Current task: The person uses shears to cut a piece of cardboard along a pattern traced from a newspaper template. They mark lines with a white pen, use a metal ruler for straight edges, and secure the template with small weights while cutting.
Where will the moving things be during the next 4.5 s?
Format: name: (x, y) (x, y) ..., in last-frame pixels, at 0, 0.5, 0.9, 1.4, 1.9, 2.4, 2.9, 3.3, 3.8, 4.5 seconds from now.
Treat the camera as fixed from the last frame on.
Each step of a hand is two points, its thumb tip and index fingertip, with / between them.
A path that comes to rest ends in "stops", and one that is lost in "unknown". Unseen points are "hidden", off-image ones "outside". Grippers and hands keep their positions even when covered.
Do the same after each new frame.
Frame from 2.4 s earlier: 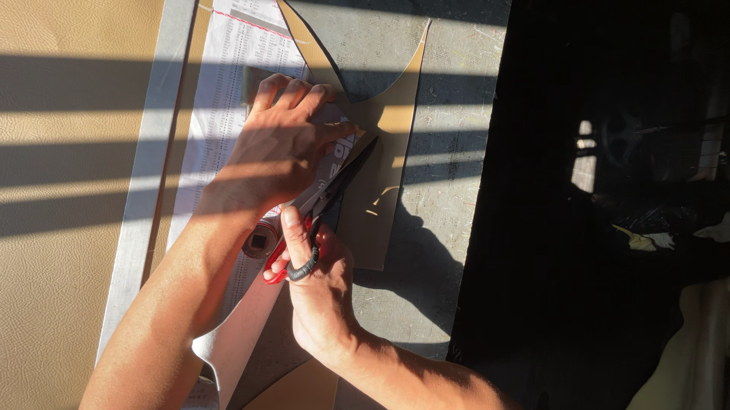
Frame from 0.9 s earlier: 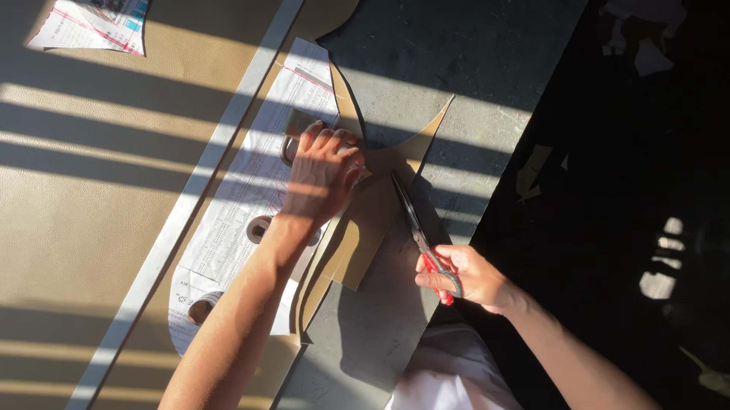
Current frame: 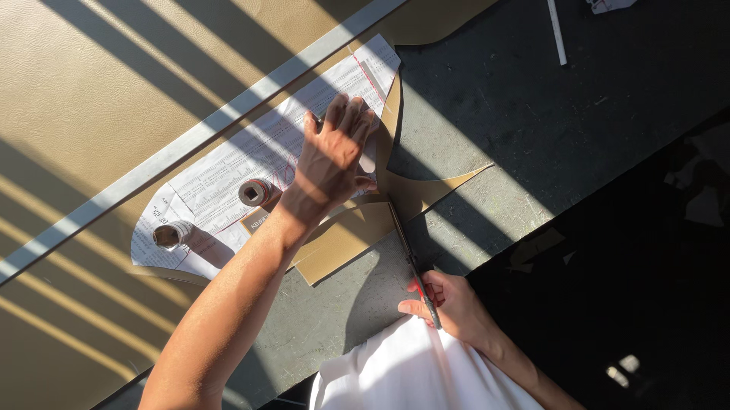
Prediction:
red and black handled shears: (412, 262) (417, 261) (417, 261) (415, 257) (409, 251) (401, 243) (397, 242) (395, 240) (391, 231) (387, 216)
left hand: (375, 188)/(372, 108) (377, 190)/(375, 108) (379, 189)/(375, 107) (381, 187)/(376, 104) (381, 186)/(377, 104) (377, 172)/(375, 108) (372, 157)/(373, 108) (370, 155)/(374, 107) (369, 150)/(374, 107) (364, 145)/(373, 107)
right hand: (402, 307)/(412, 295) (407, 307)/(415, 294) (407, 306)/(415, 294) (400, 304)/(416, 296) (392, 297)/(409, 288) (381, 291)/(397, 281) (373, 284)/(391, 275) (371, 279)/(387, 271) (366, 270)/(382, 263) (360, 254)/(373, 247)

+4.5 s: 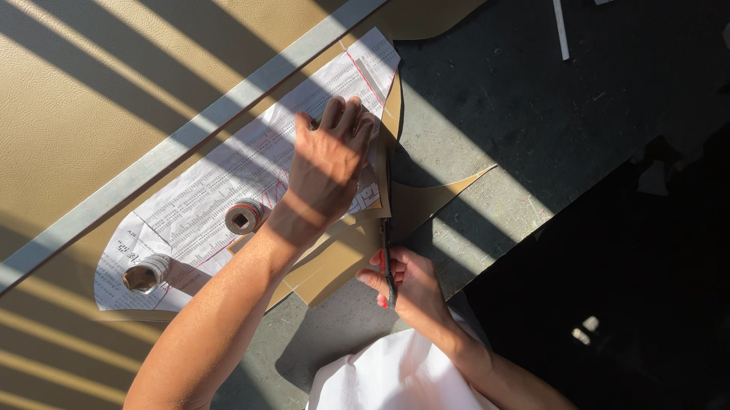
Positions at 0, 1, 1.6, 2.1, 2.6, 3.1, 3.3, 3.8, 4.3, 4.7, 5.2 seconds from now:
red and black handled shears: (386, 231) (379, 221) (378, 211) (380, 198) (381, 190) (390, 179) (428, 237) (518, 283) (541, 217) (676, 41) outside
tan cardboard offcut: (365, 236) (365, 236) (365, 236) (365, 236) (365, 236) (365, 236) (385, 308) (423, 340) hidden hidden hidden
left hand: (359, 160)/(368, 119) (357, 152)/(365, 120) (365, 151)/(366, 121) (368, 147)/(365, 123) (369, 153)/(366, 126) (364, 160)/(363, 129) (358, 169)/(363, 124) (395, 288)/(381, 250) (318, 303)/(296, 282) (198, 253)/(136, 243) (204, 243)/(141, 245)
right hand: (362, 276)/(373, 265) (352, 255)/(365, 251) (346, 239)/(356, 238) (343, 228)/(353, 234) (341, 217)/(352, 224) (358, 219)/(367, 226) (408, 279)/(417, 274) (489, 318)/(496, 309) (525, 270)/(557, 225) (652, 104)/(687, 60) (617, 25)/outside

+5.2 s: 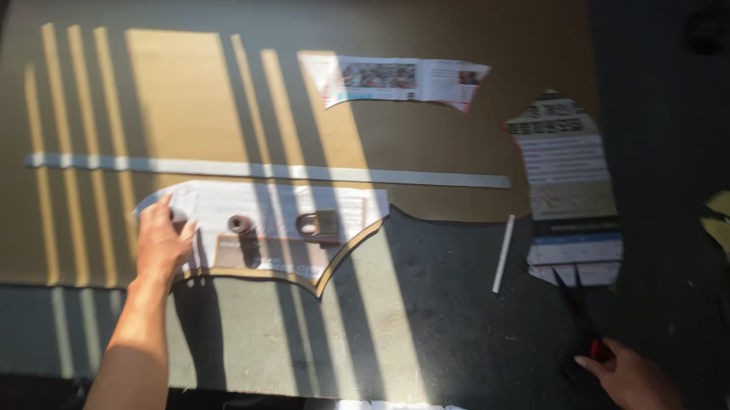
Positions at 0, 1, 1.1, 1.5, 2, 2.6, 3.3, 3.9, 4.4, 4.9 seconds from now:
red and black handled shears: (582, 319) (571, 317) (569, 317) (562, 316) stops
long metal ruler: (262, 171) (287, 160) (284, 159) (287, 130) (417, 124) (450, 131) (514, 192) (485, 211) (405, 194) (388, 218)
white marking pen: (503, 254) (477, 155) (476, 153) (561, 219) (535, 277) (505, 342) (551, 377) (494, 351) outside outside
left hand: (192, 226)/(165, 196) (394, 204)/(373, 171) (394, 205)/(374, 173) (391, 201)/(382, 174) (342, 198)/(340, 171) (193, 233)/(189, 213) (347, 200)/(342, 174) (360, 201)/(383, 179) (363, 198)/(390, 174) (371, 187)/(386, 170)
right hand: (580, 354)/(606, 339) (444, 165)/(450, 144) (441, 165)/(447, 148) (531, 212)/(543, 229) (479, 332)/(474, 358) (486, 328)/(474, 351) (522, 354)/(530, 359) (469, 334)/(478, 331) (370, 398)/(370, 397) (364, 402)/(364, 400)

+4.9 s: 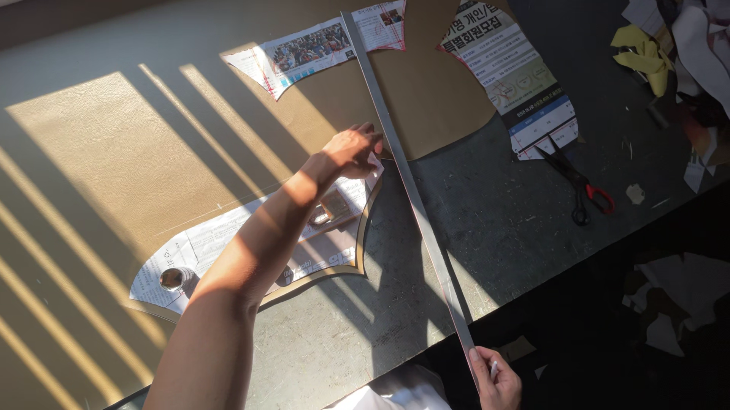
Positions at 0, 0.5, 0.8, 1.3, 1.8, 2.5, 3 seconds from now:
long metal ruler: (411, 188) (413, 195) (406, 198) (397, 188) (392, 191) (393, 198) (397, 203)
white marking pen: (494, 370) (492, 377) (490, 380) (495, 382) (499, 388) (505, 392) (506, 398)
left hand: (374, 174)/(378, 152) (364, 173)/(372, 157) (356, 173)/(362, 171) (370, 186)/(353, 171) (362, 201)/(366, 134) (362, 207)/(368, 139) (363, 210)/(368, 143)
right hand: (476, 354)/(473, 354) (474, 358)/(470, 359) (474, 362)/(470, 362) (477, 362)/(475, 361) (481, 369)/(479, 368) (487, 374)/(483, 373) (489, 379)/(485, 378)

